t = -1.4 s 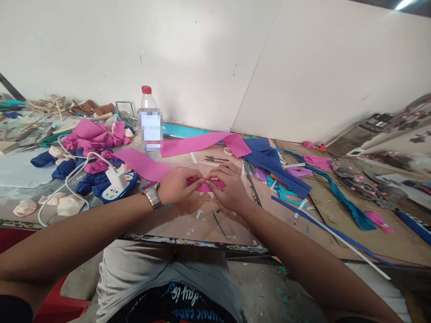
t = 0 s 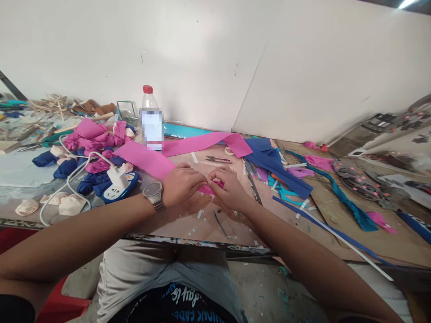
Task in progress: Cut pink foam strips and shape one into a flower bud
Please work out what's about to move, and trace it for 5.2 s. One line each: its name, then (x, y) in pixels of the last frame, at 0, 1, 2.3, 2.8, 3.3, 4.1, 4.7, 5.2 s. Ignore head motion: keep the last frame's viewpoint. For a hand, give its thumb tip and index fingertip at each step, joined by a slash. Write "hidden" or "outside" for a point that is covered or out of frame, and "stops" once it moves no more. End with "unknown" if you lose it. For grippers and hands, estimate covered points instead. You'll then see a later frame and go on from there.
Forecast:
pink foam strip: (205, 189) (204, 173) (205, 186) (198, 189) (198, 190) (197, 196) (201, 200) (201, 200)
left hand: (207, 182)/(203, 185) (202, 168)/(203, 171) (202, 177)/(200, 181) (201, 178)/(198, 182) (203, 178)/(200, 182) (204, 186)/(203, 188) (203, 190)/(203, 192) (204, 190)/(204, 194)
right hand: (209, 181)/(208, 185) (217, 171)/(231, 154) (207, 189)/(205, 205) (219, 180)/(213, 189) (228, 171)/(216, 183) (226, 169)/(224, 166) (207, 192)/(208, 192) (207, 190)/(208, 193)

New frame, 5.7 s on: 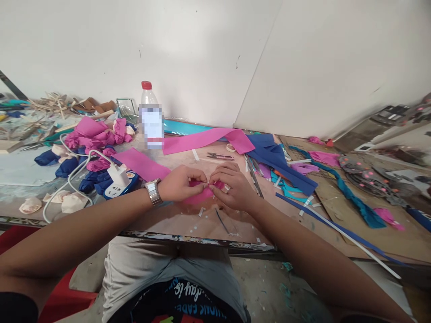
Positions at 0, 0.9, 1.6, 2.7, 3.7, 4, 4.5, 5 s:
pink foam strip: (201, 196) (205, 193) (203, 197) (199, 195) (204, 193) (206, 193) (207, 193) (209, 197)
left hand: (205, 186)/(206, 189) (200, 183)/(200, 187) (204, 188)/(198, 194) (206, 185)/(195, 192) (206, 185)/(202, 189) (206, 185)/(204, 187) (207, 183)/(205, 186) (207, 187)/(205, 190)

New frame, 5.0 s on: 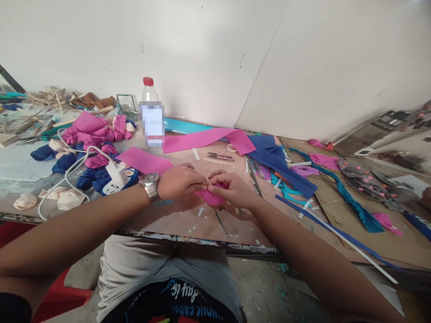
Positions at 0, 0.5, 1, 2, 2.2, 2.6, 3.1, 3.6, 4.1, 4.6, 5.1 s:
pink foam strip: (209, 197) (205, 194) (202, 199) (200, 199) (202, 199) (201, 200) (199, 197) (199, 195) (199, 195) (199, 195) (201, 191)
left hand: (207, 187)/(205, 190) (203, 185)/(202, 188) (198, 188)/(194, 193) (206, 188)/(204, 192) (207, 188)/(204, 192) (207, 190)/(194, 194) (203, 187)/(198, 194) (205, 185)/(199, 192) (201, 188)/(199, 193) (204, 186)/(201, 191) (205, 183)/(205, 186)

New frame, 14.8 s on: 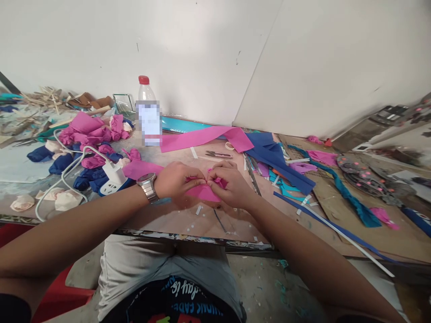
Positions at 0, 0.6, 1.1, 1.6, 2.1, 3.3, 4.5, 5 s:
left hand: (206, 182)/(203, 182) (204, 184)/(202, 187) (203, 187)/(197, 190) (200, 190)/(193, 191) (201, 186)/(194, 191) (202, 183)/(192, 189) (204, 183)/(199, 189) (203, 183)/(203, 187)

